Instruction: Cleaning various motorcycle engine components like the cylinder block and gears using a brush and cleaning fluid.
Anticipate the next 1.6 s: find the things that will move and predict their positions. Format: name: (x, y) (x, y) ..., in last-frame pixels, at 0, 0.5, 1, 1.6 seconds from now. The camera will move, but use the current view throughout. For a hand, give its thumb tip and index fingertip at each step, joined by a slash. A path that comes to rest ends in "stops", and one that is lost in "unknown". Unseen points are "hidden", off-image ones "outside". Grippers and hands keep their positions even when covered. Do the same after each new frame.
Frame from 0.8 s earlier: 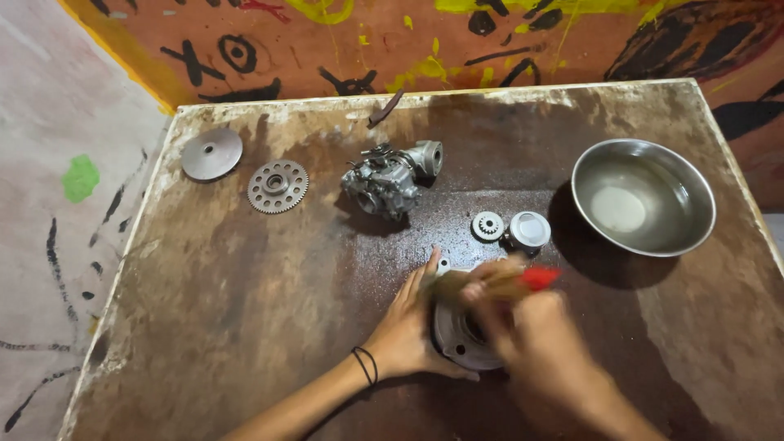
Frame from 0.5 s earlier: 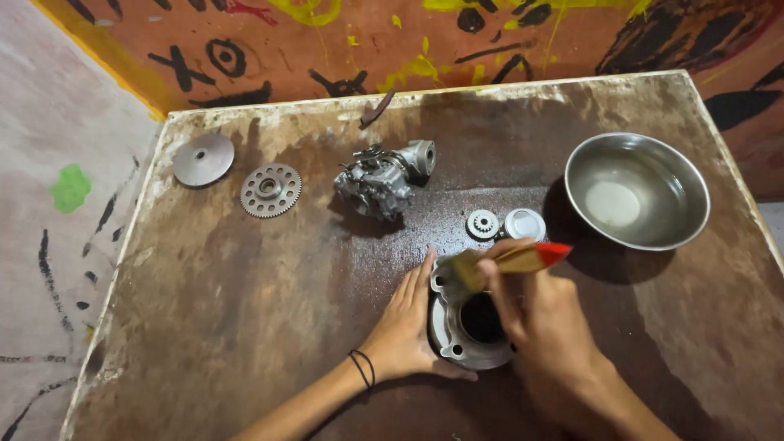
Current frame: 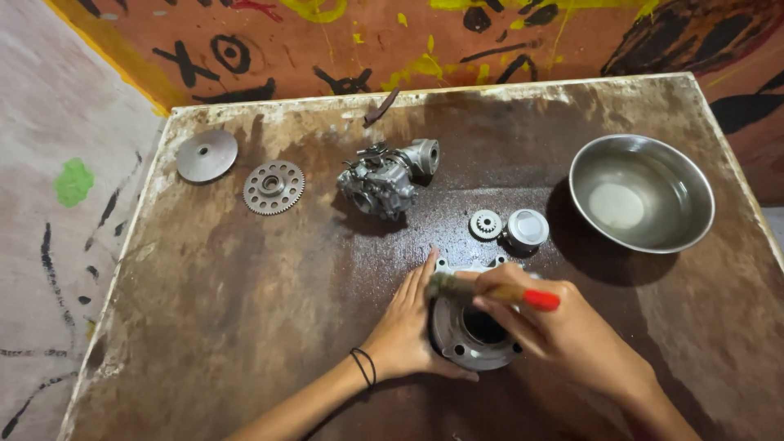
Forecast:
wooden paintbrush with red tip: (494, 292) (482, 336) (484, 334) (489, 350)
right hand: (482, 304)/(474, 280) (478, 351)/(466, 333) (482, 361)/(457, 337) (493, 365)/(482, 350)

